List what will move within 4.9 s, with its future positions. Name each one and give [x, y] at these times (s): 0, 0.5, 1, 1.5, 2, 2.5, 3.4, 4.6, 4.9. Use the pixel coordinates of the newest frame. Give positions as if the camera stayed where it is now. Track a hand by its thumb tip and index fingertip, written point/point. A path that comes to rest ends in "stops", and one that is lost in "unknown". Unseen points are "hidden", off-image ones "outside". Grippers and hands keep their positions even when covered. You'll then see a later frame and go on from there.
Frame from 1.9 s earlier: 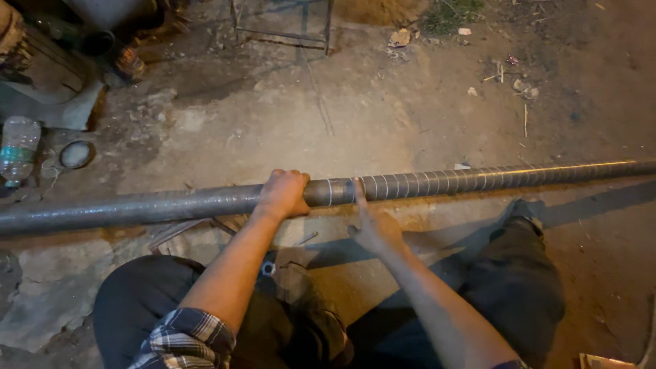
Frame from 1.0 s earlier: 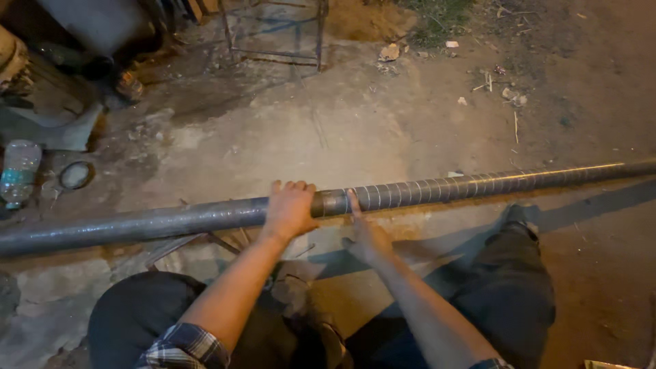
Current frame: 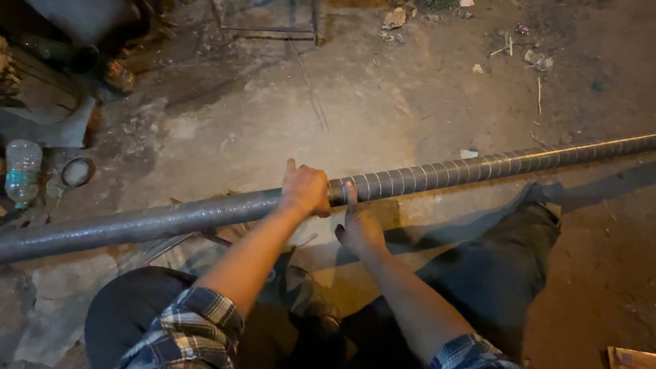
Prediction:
left hand: [322, 214]/[316, 195] [313, 214]/[306, 197] [314, 203]/[310, 180] [302, 216]/[296, 180] [314, 211]/[310, 179] [320, 210]/[314, 180] [319, 213]/[317, 177] [315, 212]/[310, 188] [317, 214]/[312, 183]
right hand: [339, 232]/[354, 183] [341, 230]/[354, 181] [340, 224]/[357, 175] [337, 226]/[356, 175] [376, 223]/[385, 181] [373, 235]/[376, 211] [361, 245]/[361, 224] [346, 227]/[352, 175] [343, 234]/[351, 178]

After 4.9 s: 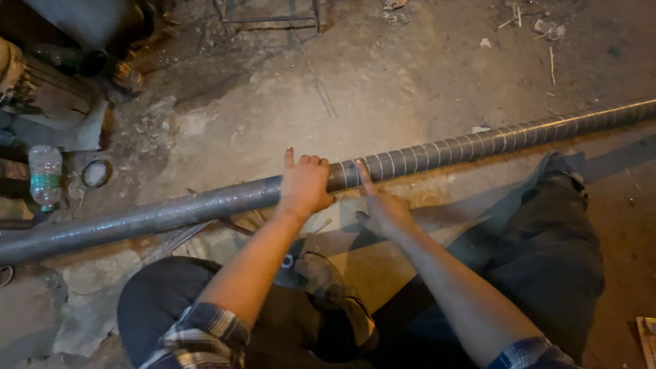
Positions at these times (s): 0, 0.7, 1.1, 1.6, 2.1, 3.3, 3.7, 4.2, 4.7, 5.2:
left hand: [330, 199]/[323, 169] [322, 202]/[316, 184] [331, 196]/[319, 169] [327, 201]/[321, 179] [321, 202]/[317, 186] [325, 199]/[320, 178] [328, 204]/[322, 173] [329, 201]/[319, 174] [330, 202]/[321, 166] [330, 197]/[320, 172]

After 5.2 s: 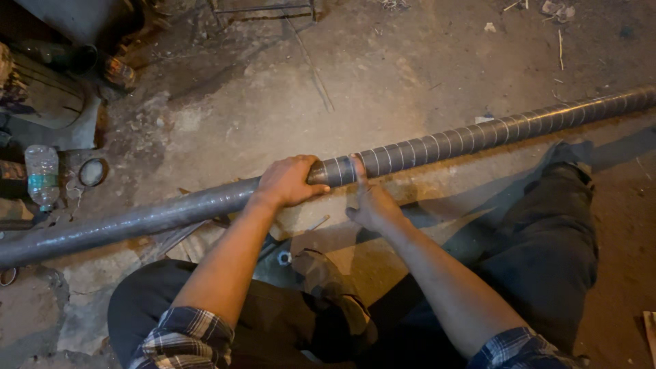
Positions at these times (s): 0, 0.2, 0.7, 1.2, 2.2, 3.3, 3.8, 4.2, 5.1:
left hand: [327, 192]/[317, 165] [328, 196]/[319, 158] [326, 195]/[319, 160] [327, 195]/[318, 162] [327, 193]/[319, 169] [306, 192]/[307, 161] [326, 197]/[322, 159] [328, 195]/[321, 160] [330, 194]/[321, 163]
right hand: [349, 212]/[361, 153] [350, 212]/[361, 154] [349, 212]/[360, 153] [349, 212]/[360, 153] [349, 212]/[359, 153] [374, 174]/[384, 135] [386, 166]/[381, 161] [408, 149]/[399, 145] [412, 150]/[403, 148]

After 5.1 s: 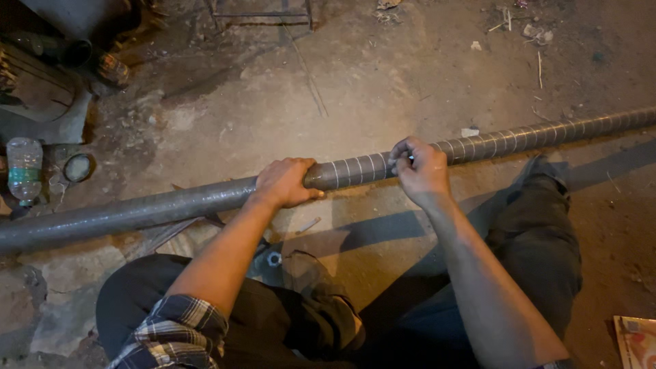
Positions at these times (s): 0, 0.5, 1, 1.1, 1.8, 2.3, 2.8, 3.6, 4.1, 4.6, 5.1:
small white chalk piece: [410, 158] [408, 159] [405, 160] [404, 160] [404, 161] [402, 160] [399, 164] [397, 163] [408, 168] [410, 187] hidden
left hand: [322, 197]/[314, 167] [323, 197]/[315, 164] [325, 194]/[315, 167] [325, 194]/[315, 168] [322, 201]/[315, 169] [322, 198]/[315, 167] [322, 198]/[315, 167] [322, 197]/[314, 168] [323, 195]/[317, 165] [307, 201]/[307, 169] [312, 202]/[308, 167]
right hand: [402, 158]/[394, 156] [399, 158]/[392, 156] [393, 162]/[390, 159] [391, 162]/[390, 159] [391, 163]/[388, 157] [391, 162]/[387, 157] [387, 169]/[383, 165] [387, 166]/[382, 164] [399, 171]/[394, 168] [407, 181]/[397, 174] [375, 169]/[369, 164]

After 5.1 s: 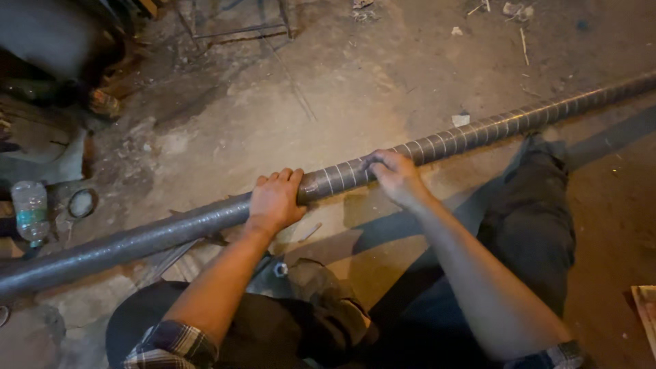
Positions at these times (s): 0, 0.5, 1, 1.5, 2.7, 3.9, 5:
left hand: [311, 207]/[302, 173] [321, 203]/[310, 174] [325, 201]/[310, 179] [322, 200]/[310, 177] [317, 207]/[309, 179] stops
right hand: [369, 167]/[362, 163] [350, 213]/[344, 160] [357, 220]/[343, 165] [355, 221]/[341, 163] [381, 175]/[380, 156] [376, 178]/[372, 158] [373, 179]/[370, 161]

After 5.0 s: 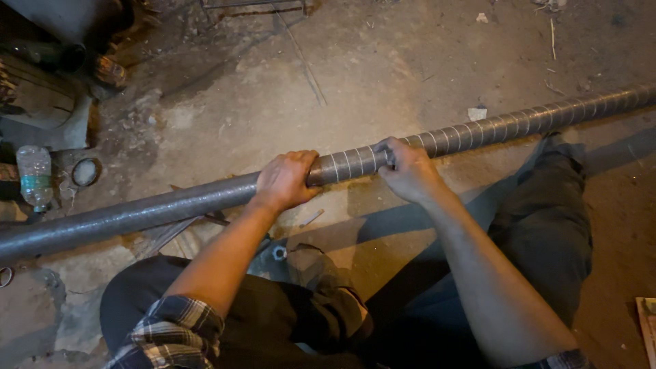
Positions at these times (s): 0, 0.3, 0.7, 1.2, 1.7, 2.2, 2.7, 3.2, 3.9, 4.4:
left hand: [321, 189]/[316, 158] [318, 191]/[316, 154] [325, 190]/[316, 163] [325, 185]/[317, 167] [324, 176]/[314, 162] [322, 195]/[314, 162] [323, 191]/[315, 164] stops

